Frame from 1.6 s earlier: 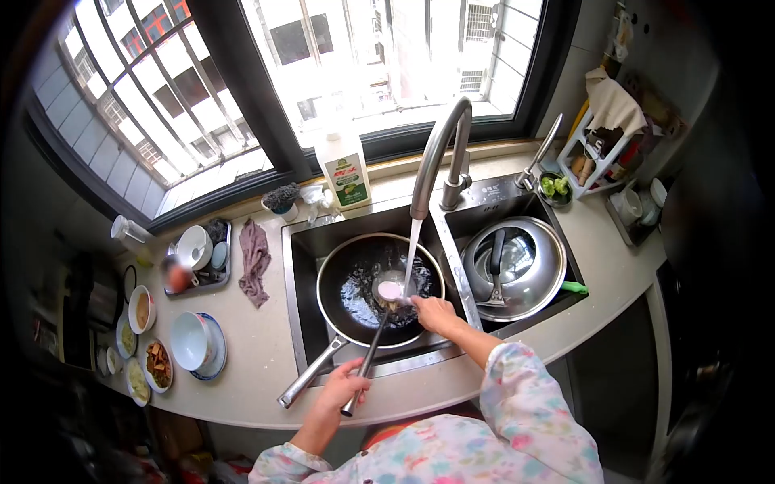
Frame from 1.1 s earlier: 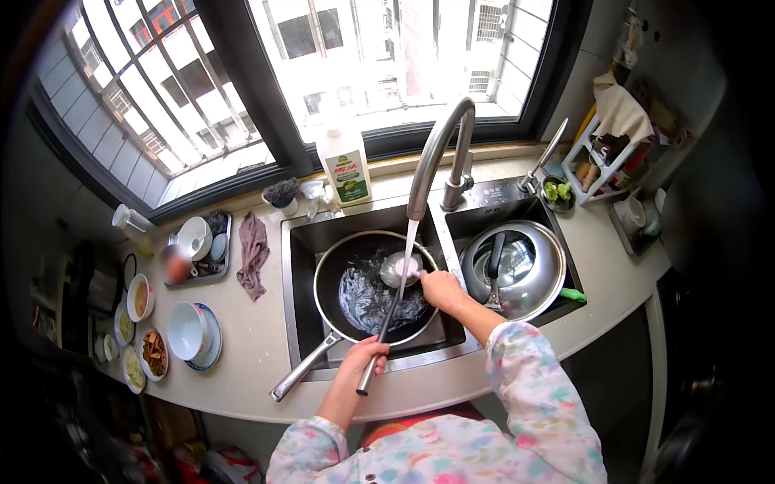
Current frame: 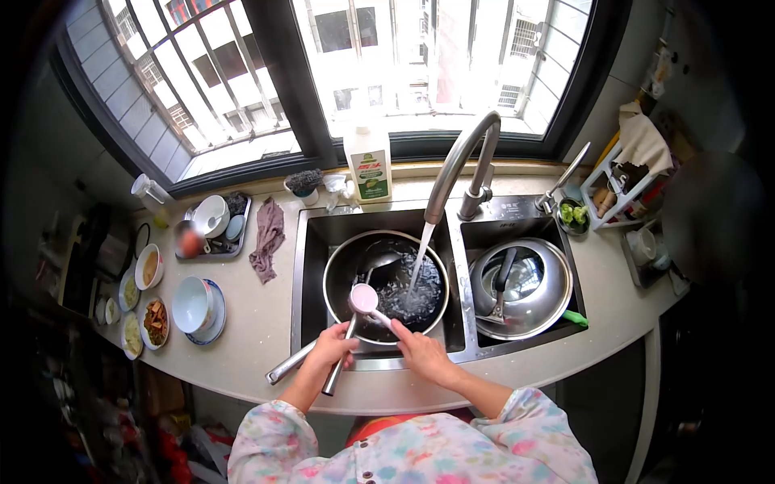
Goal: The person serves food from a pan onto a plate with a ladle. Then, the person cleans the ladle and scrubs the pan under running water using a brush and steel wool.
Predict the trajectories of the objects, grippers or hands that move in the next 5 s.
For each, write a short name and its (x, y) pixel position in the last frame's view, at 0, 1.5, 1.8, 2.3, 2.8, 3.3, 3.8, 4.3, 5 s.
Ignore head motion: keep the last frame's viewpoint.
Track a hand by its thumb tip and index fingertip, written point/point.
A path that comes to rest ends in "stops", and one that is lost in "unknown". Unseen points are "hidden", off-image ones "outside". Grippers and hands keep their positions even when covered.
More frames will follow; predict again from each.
black frying pan with steel handle: (385, 287) (385, 287) (384, 287) (376, 286) (375, 289) (387, 288) (405, 292) (409, 282) (397, 279)
long steel ladle: (355, 317) (367, 312) (331, 302) (315, 304) (327, 330) (326, 322) (327, 306) (340, 323) (338, 332)
pink dish brush: (374, 310) (387, 314) (428, 290) (371, 266) (418, 314) (386, 320) (433, 311) (457, 285) (556, 246)
left hand: (357, 342)/(357, 325) (371, 323)/(369, 331) (325, 343)/(319, 335) (300, 353)/(294, 347) (311, 360)/(307, 352) (317, 345)/(335, 326) (350, 339)/(355, 315) (351, 383)/(343, 335) (337, 373)/(342, 345)
right hand: (401, 340)/(397, 316) (409, 333)/(405, 315) (440, 314)/(440, 304) (375, 283)/(379, 275) (433, 333)/(431, 323) (404, 340)/(402, 327) (444, 335)/(444, 321) (481, 326)/(475, 307) (561, 277)/(563, 263)

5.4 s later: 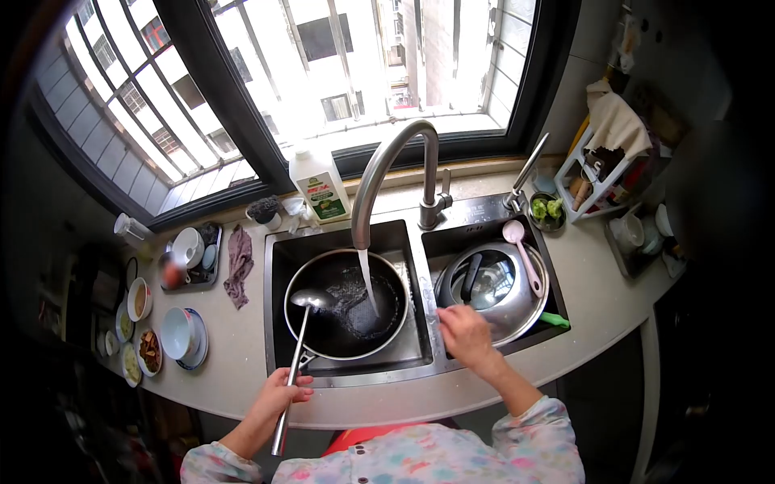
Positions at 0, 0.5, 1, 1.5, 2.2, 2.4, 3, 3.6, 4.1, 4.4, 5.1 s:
black frying pan with steel handle: (345, 304) (331, 327) (334, 316) (346, 306) (353, 311) (328, 311) (313, 309) (308, 303) (301, 333) (305, 343) (306, 319)
long steel ladle: (297, 357) (353, 329) (485, 324) (528, 271) (508, 242) stops
steel wool scrubber: (209, 234) (209, 234) (209, 234) (209, 234) (209, 234) (209, 234) (209, 234) (209, 234) (209, 234) (214, 229) (248, 251)
left hand: (301, 391)/(300, 373) (366, 389)/(370, 374) (281, 386)/(278, 369) (287, 377)/(285, 371) (301, 401)/(297, 396) (276, 399)/(278, 393) (272, 392)/(274, 389) (286, 401)/(294, 399) (278, 392)/(282, 391) (275, 388)/(282, 379) (266, 387)/(268, 371)
right hand: (441, 328)/(440, 315) (384, 415)/(380, 393) (510, 415)/(514, 396) (569, 312)/(565, 298) (480, 330)/(478, 316) (414, 346)/(410, 334) (392, 356)/(391, 346) (278, 333)/(272, 323) (206, 240)/(206, 232) (213, 231)/(217, 226) (253, 242)/(256, 238)

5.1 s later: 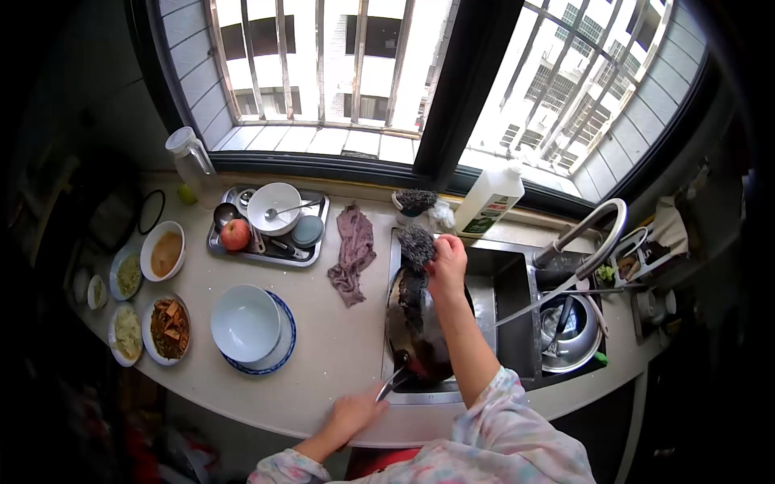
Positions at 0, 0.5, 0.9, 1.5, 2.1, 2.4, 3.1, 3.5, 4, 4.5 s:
black frying pan with steel handle: (418, 329) (431, 320) (431, 320) (431, 324) (464, 324) (503, 324) (523, 326) (501, 326) (474, 323) (453, 330)
steel wool scrubber: (417, 246) (486, 338) (525, 307) (494, 316) (508, 346) (535, 338) (540, 342) (530, 343) (524, 343) (505, 283)
left hand: (387, 406)/(382, 386) (466, 366)/(452, 348) (526, 314)/(521, 302) (446, 372)/(441, 367) (472, 397)/(470, 393) (538, 378)/(534, 384) (554, 371)/(551, 375) (535, 366)/(532, 375) (482, 400)/(483, 400) (453, 427)/(444, 420)
right hand: (435, 238)/(436, 236) (500, 336)/(497, 325) (535, 308)/(529, 299) (494, 321)/(494, 309) (504, 349)/(508, 339) (534, 343)/(538, 332) (542, 349)/(542, 336) (531, 347)/(530, 336) (524, 351)/(529, 336) (503, 291)/(506, 278)

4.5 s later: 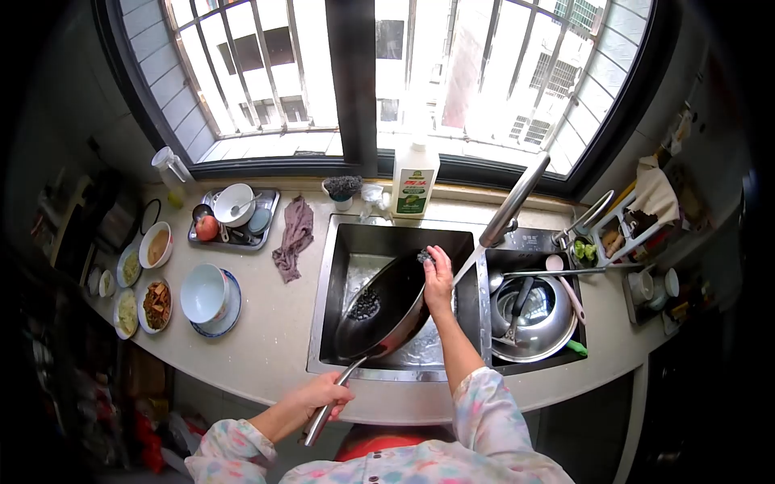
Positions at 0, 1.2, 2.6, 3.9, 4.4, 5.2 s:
black frying pan with steel handle: (381, 307) (362, 291) (353, 295) (374, 291) (364, 298) (378, 278)
steel wool scrubber: (425, 258) (375, 241) (336, 266) (418, 292) (413, 253) (422, 157)
left hand: (354, 398)/(346, 390) (312, 384)/(309, 376) (306, 385)/(305, 379) (322, 377)/(313, 370) (301, 368)/(287, 359) (405, 137)/(424, 117)
right hand: (422, 266)/(426, 253) (372, 254)/(371, 244) (340, 271)/(337, 260) (421, 291)/(418, 285) (430, 243)/(418, 239) (441, 154)/(424, 142)

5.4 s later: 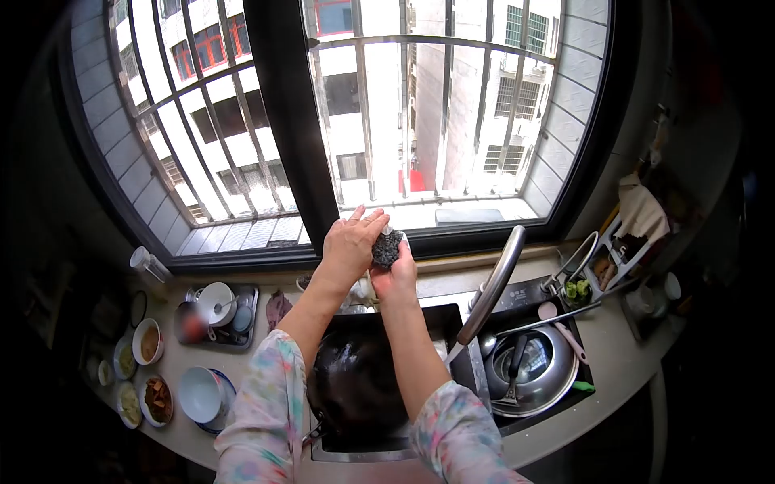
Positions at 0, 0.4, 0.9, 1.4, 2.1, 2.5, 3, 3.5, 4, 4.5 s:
black frying pan with steel handle: (360, 382) (360, 382) (353, 384) (350, 385) (361, 382) (383, 385) (399, 393) (408, 396) (409, 391) (420, 392)
steel wool scrubber: (386, 249) (388, 254) (348, 371) (368, 347) (348, 391) (364, 363) (385, 335) (399, 354) (397, 387) (417, 362)
left hand: (371, 235)/(384, 217) (366, 244)/(381, 220) (310, 449)/(298, 442) (300, 449)/(291, 444) (337, 469)/(344, 460) (365, 481)/(358, 468) outside/(360, 479) outside/(356, 480) outside/(355, 477) outside/(349, 479)
right hand: (403, 239)/(384, 226) (406, 247)/(387, 235) (349, 387)/(343, 370) (365, 354)/(367, 337) (347, 402)/(337, 391) (358, 378)/(355, 367) (376, 345)/(379, 340) (393, 367)/(393, 360) (387, 391)/(388, 383) (403, 378)/(406, 367)

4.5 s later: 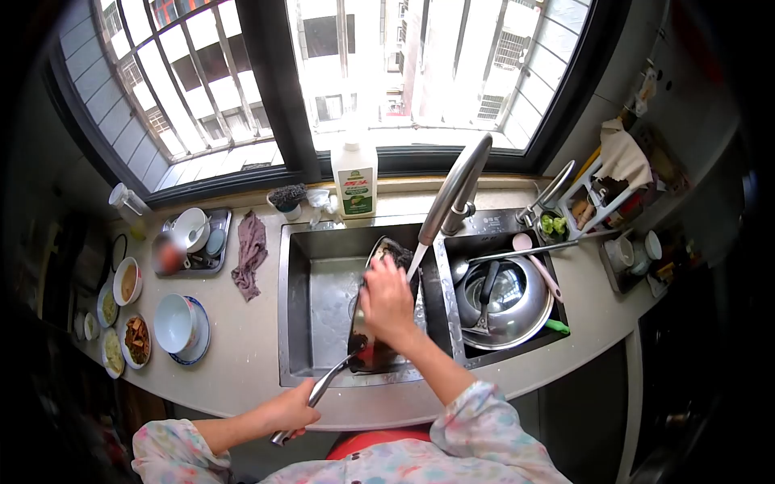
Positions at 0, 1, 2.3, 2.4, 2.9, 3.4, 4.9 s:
black frying pan with steel handle: (384, 305) (377, 301) (362, 292) (363, 283) (369, 274) (386, 273) (324, 277)
steel wool scrubber: (380, 271) (382, 243) (361, 268) (361, 307) (369, 277) (405, 283) (341, 279)
left hand: (318, 415)/(312, 402) (318, 405)/(312, 387) (325, 375)/(325, 362) (326, 366)/(328, 358) (342, 334)/(346, 337) (366, 334)/(370, 335) (339, 351)/(336, 356)
right hand: (366, 288)/(369, 275) (368, 259)/(376, 241) (355, 291)/(353, 272) (356, 318)/(352, 300) (366, 294)/(360, 278) (402, 289)/(404, 276) (340, 295)/(340, 293)

